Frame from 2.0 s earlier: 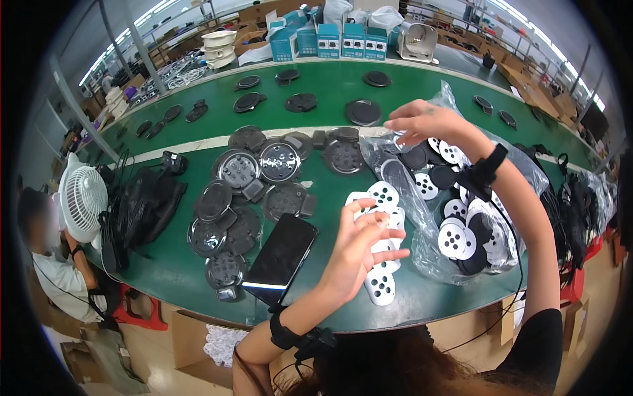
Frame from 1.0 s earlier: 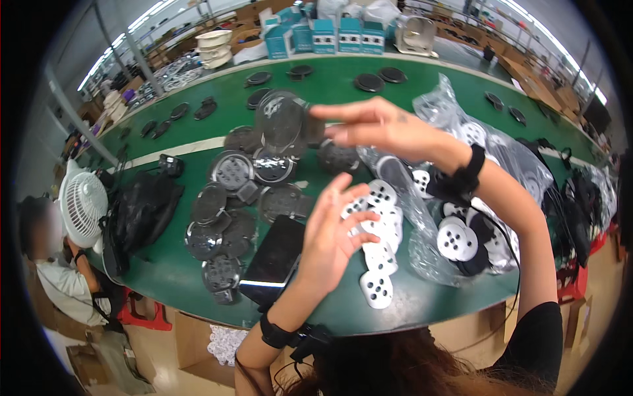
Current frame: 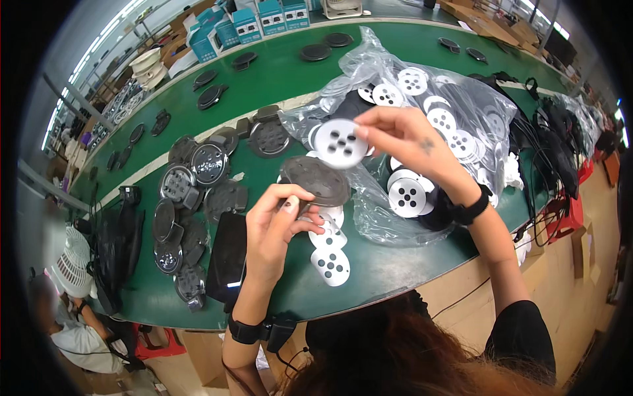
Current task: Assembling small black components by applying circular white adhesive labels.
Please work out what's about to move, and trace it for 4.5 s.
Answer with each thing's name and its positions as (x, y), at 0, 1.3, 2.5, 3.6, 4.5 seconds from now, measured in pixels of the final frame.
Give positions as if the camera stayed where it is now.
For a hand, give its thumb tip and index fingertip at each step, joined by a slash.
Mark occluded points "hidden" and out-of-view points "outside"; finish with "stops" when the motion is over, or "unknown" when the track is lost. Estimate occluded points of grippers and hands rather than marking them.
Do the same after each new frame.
smoky round plastic base: (315, 181) (296, 172) (300, 168) (304, 164) (307, 185)
black round adhesive pad: (340, 144) (327, 174) (331, 181) (344, 208) (367, 151)
white round backing paper: (340, 144) (327, 174) (330, 178) hidden hidden
left hand: (290, 200)/(304, 193) (319, 213)/(332, 192) (326, 211)/(333, 199) (307, 218)/(325, 221) (286, 202)/(288, 173)
right hand: (363, 131)/(355, 129) (341, 207)/(335, 185) (352, 206)/(352, 195) (369, 234)/(331, 180) (401, 133)/(344, 137)

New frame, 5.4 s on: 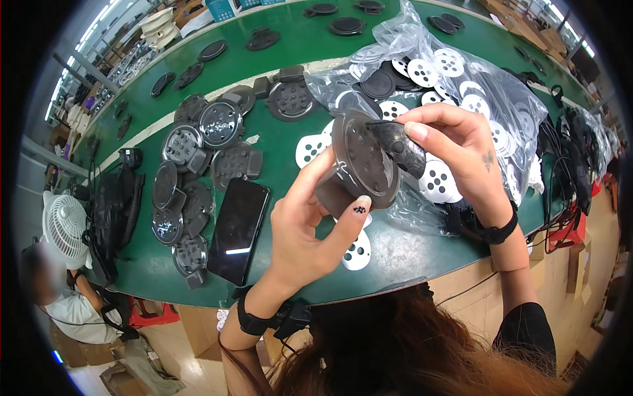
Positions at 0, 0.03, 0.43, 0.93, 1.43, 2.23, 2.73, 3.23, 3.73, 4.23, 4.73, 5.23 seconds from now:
smoky round plastic base: (363, 161) (363, 162) (367, 167) (369, 170) (369, 169) (371, 171) (299, 41) (320, 51) (320, 51) (320, 51) hidden hidden
black round adhesive pad: (399, 148) (399, 148) (393, 151) (392, 154) (390, 153) (373, 173) (299, 41) (320, 50) (320, 50) (320, 50) hidden hidden
smoky round plastic base: (262, 40) (262, 40) (262, 40) (262, 40) (262, 40) (262, 40) (312, 28) (328, 25) (349, 39) (366, 36) (332, 43) (313, 67)
left hand: (360, 204)/(339, 144) (361, 204)/(340, 145) (367, 212)/(345, 148) (368, 213)/(347, 151) (366, 209)/(347, 150) (358, 190)/(339, 150) (345, 176)/(345, 157) (351, 189)/(354, 171) (353, 191)/(359, 173) (357, 191)/(364, 177) (358, 191)/(365, 181) (283, 146)/(330, 137)
right hand: (413, 131)/(401, 123) (413, 131)/(401, 124) (410, 137)/(399, 129) (409, 145)/(398, 130) (411, 148)/(403, 133) (399, 160)/(390, 134) (347, 8)/(353, 21) (342, 36)/(333, 26) (353, 42)/(347, 34) (358, 43)/(365, 31) (328, 33)/(325, 26) (341, 56)/(332, 47)

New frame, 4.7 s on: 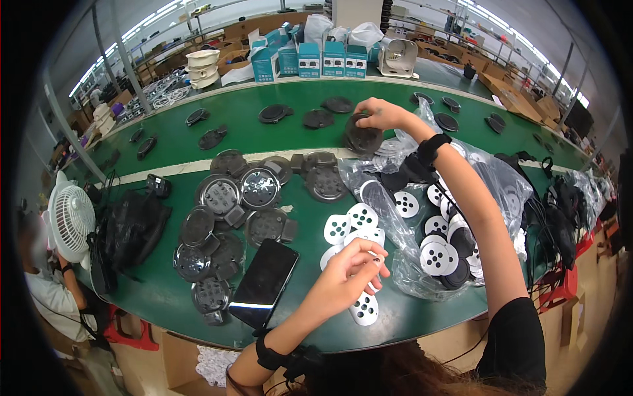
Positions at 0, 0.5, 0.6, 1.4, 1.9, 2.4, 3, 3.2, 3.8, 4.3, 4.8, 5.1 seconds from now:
smoky round plastic base: (363, 133) (367, 172) (360, 212) (386, 242) (372, 223) (370, 228) (379, 247) (382, 268) (378, 243) (387, 235) stops
black round adhesive pad: hidden hidden hidden hidden (434, 259) (434, 241) (413, 237) (399, 244) (395, 245) (391, 246) stops
white round backing paper: hidden hidden hidden hidden (434, 259) (434, 241) (413, 237) (399, 244) (395, 245) (391, 246) stops
left hand: (379, 263)/(384, 256) (331, 223)/(361, 219) (314, 216)/(361, 222) (352, 258)/(367, 219) (351, 247)/(345, 220) (351, 250)/(353, 235) (378, 266)/(378, 252) (385, 268)/(384, 257) (379, 261)/(378, 265) (383, 264)/(376, 266) stops
right hand: (361, 122)/(358, 114) (383, 162)/(377, 152) (402, 210)/(388, 202) (424, 230)/(409, 217) (432, 247)/(439, 232) (438, 227)/(441, 223) (438, 226)/(431, 207) (421, 247)/(418, 235) (400, 272)/(405, 257) (400, 274)/(404, 264) stops

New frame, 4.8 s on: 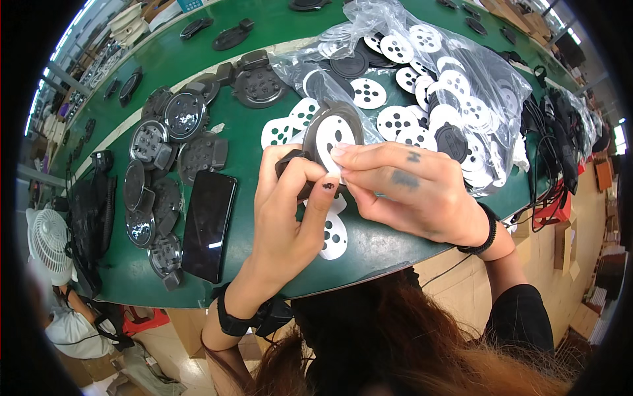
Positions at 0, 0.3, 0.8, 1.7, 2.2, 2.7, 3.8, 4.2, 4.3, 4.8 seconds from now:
smoky round plastic base: (326, 134) (324, 133) (325, 134) (278, 124) (298, 127) (348, 133) (328, 148) (313, 145) (310, 145) (306, 158)
black round adhesive pad: (336, 144) (333, 145) (335, 147) (313, 132) (325, 134) (401, 211) (424, 141) (372, 137) (370, 136) (362, 141)
white round backing paper: (336, 144) (335, 145) (335, 147) (423, 72) hidden hidden hidden hidden hidden hidden
left hand: (333, 180)/(325, 180) (331, 181)/(324, 182) (335, 182)/(327, 187) (271, 164)/(282, 164) (290, 165)/(308, 164) (333, 196)/(345, 192) (274, 159)/(287, 134) (288, 179)/(249, 133) (296, 184)/(253, 136) (316, 191)/(273, 149)
right hand: (360, 189)/(360, 173) (361, 192)/(360, 175) (362, 194)/(363, 179) (437, 80)/(433, 75) (395, 204)/(366, 103) (397, 259)/(347, 134) (437, 168)/(404, 88) (395, 140)/(384, 106) (390, 135)/(382, 111) (388, 132)/(379, 117)

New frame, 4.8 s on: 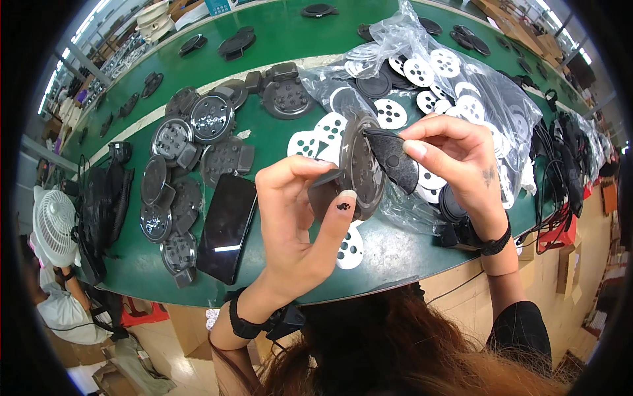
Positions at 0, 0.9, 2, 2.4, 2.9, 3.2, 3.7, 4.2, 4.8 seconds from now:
smoky round plastic base: (361, 167) (349, 175) (334, 134) outside outside hidden hidden hidden hidden
black round adhesive pad: (394, 158) (383, 160) (334, 134) outside outside hidden hidden hidden hidden
smoky round plastic base: (236, 47) (236, 47) (236, 47) (236, 47) (284, 12) (295, 11) outside (208, 113) (247, 155)
smoky round plastic base: (237, 41) (237, 41) (237, 41) (237, 41) (286, 9) (302, 12) outside (140, 109) (96, 99)
left hand: (346, 200)/(312, 158) (353, 201)/(319, 160) (320, 168)/(293, 137) (321, 165)/(308, 140) (326, 180)/(318, 151) (324, 179)/(315, 150) (315, 162)/(307, 142) (222, 133)/(229, 109) (249, 160)/(270, 117)
right hand: (411, 151)/(404, 138) (405, 155)/(398, 139) (370, 112)/(391, 131) (350, 18)/(359, 19) (306, 40)/(307, 26) (317, 30)/(327, 26) (338, 10)/(347, 12) (284, 86)/(263, 52) (314, 54)/(311, 52)

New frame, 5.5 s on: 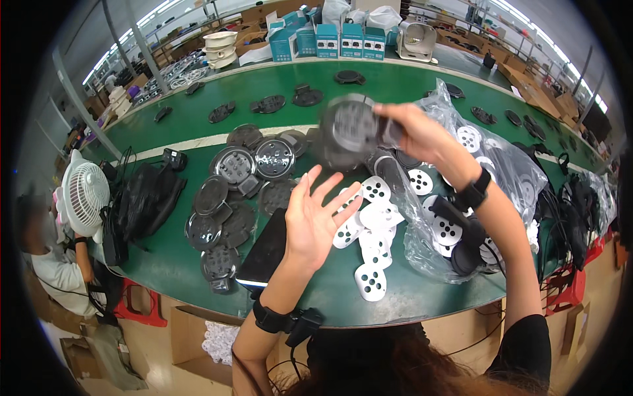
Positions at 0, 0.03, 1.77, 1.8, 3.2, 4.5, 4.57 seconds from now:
smoky round plastic base: (342, 142) (342, 119) (372, 208) (374, 211) (391, 254) (400, 266) (403, 272)
smoky round plastic base: (352, 126) (355, 105) (411, 113) (411, 113) hidden hidden hidden
black round adhesive pad: hidden hidden (439, 217) (441, 217) (408, 213) (405, 214) (409, 221)
white round backing paper: hidden hidden (439, 217) (441, 217) (408, 213) (423, 178) hidden
left hand: (310, 177)/(326, 167) (305, 176)/(322, 166) (345, 195)/(354, 180) (349, 202)/(365, 193) (391, 234)/(392, 245) (373, 225)/(381, 230) (375, 224)/(393, 224)
right hand: (377, 110)/(369, 116) (380, 94)/(372, 99) (442, 215)/(453, 205) (444, 211)/(454, 202) (415, 242)/(417, 228) (443, 196)/(440, 175) (430, 206)/(426, 179)

